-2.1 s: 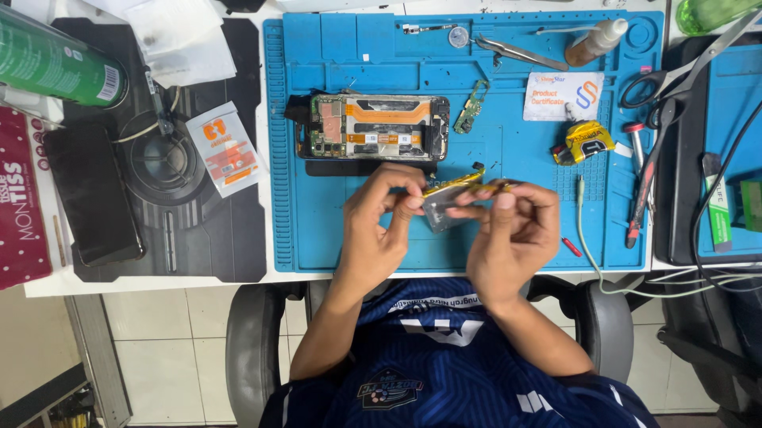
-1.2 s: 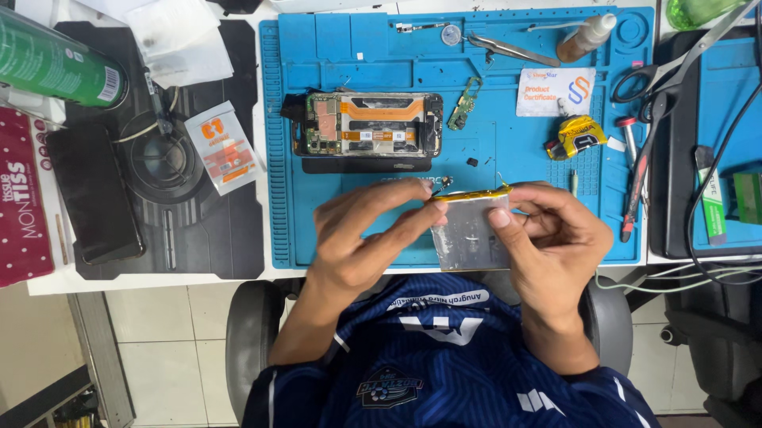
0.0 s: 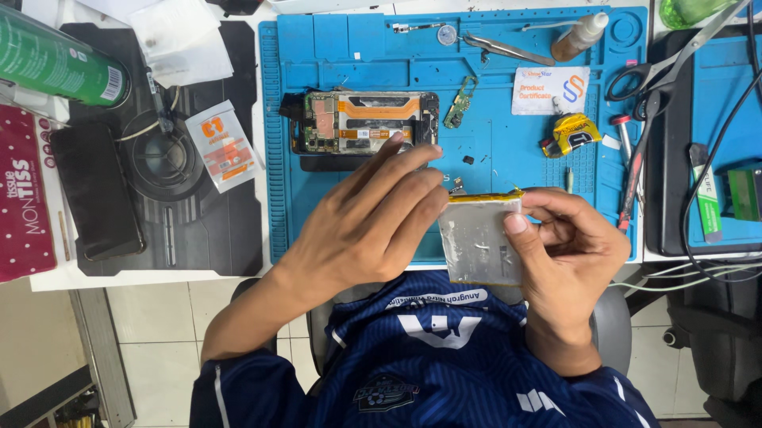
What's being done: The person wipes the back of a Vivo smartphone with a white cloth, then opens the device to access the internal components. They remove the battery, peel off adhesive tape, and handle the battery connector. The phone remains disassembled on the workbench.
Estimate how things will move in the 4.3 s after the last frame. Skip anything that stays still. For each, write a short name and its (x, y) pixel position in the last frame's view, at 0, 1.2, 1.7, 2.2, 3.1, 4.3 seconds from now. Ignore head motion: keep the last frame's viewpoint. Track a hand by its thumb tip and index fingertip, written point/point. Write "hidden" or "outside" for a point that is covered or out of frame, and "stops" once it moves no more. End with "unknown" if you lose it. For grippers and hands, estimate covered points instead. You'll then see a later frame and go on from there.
silver phone battery with yellow taped edge: (482, 239) (496, 252) (495, 255) (487, 251) (485, 240) (482, 222)
left hand: (439, 204)/(434, 192) (507, 246)/(521, 224) (506, 237)/(509, 211) (486, 219)/(498, 213) (484, 241)/(497, 212) (468, 205)/(485, 182)
right hand: (511, 216)/(525, 197) (505, 250)/(540, 221) (504, 239)/(535, 223) (510, 219)/(521, 213) (511, 214)/(518, 206) (508, 195)/(518, 185)

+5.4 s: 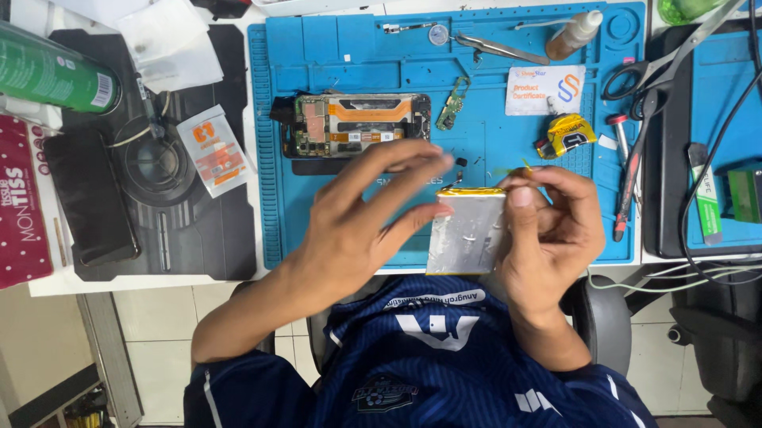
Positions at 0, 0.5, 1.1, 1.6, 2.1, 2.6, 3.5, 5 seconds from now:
silver phone battery with yellow taped edge: (468, 232) (434, 235) (444, 238) (433, 238) (436, 238) (433, 236) (436, 219) (422, 222)
left hand: (445, 221)/(440, 161) (431, 214)/(422, 158) (435, 218)/(424, 166) (428, 219)/(417, 162) (428, 222)/(414, 158) (429, 225)/(415, 160) (416, 203)/(424, 182) (435, 213)/(421, 187)
right hand: (517, 193)/(537, 176) (480, 217)/(490, 200) (491, 203)/(496, 198) (468, 210)/(470, 194) (478, 185)/(474, 187) (460, 207)/(460, 194) (498, 182)/(509, 175) (466, 227)/(466, 195)

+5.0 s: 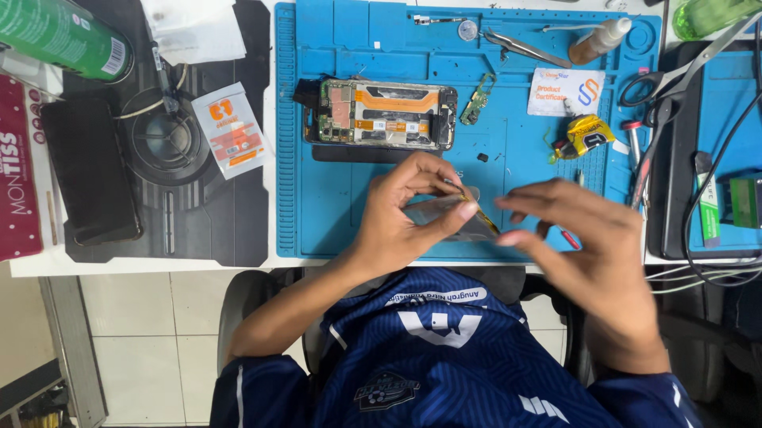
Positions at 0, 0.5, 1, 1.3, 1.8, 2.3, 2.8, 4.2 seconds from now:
silver phone battery with yellow taped edge: (454, 219) (454, 228) (448, 229) (450, 234) (455, 244) (441, 235) (446, 253) (436, 233)
left hand: (468, 210)/(455, 183) (475, 222)/(458, 191) (472, 241)/(457, 201) (474, 249)/(459, 212) (480, 262)/(464, 223) (468, 246)/(456, 204) (465, 250)/(461, 210) (459, 239)/(439, 194)
right hand: (503, 227)/(506, 195) (489, 225)/(489, 220) (484, 221)/(487, 209) (490, 225)/(487, 216) (495, 231)/(488, 231) (490, 237)/(493, 222) (489, 239)/(479, 245) (492, 241)/(485, 225)

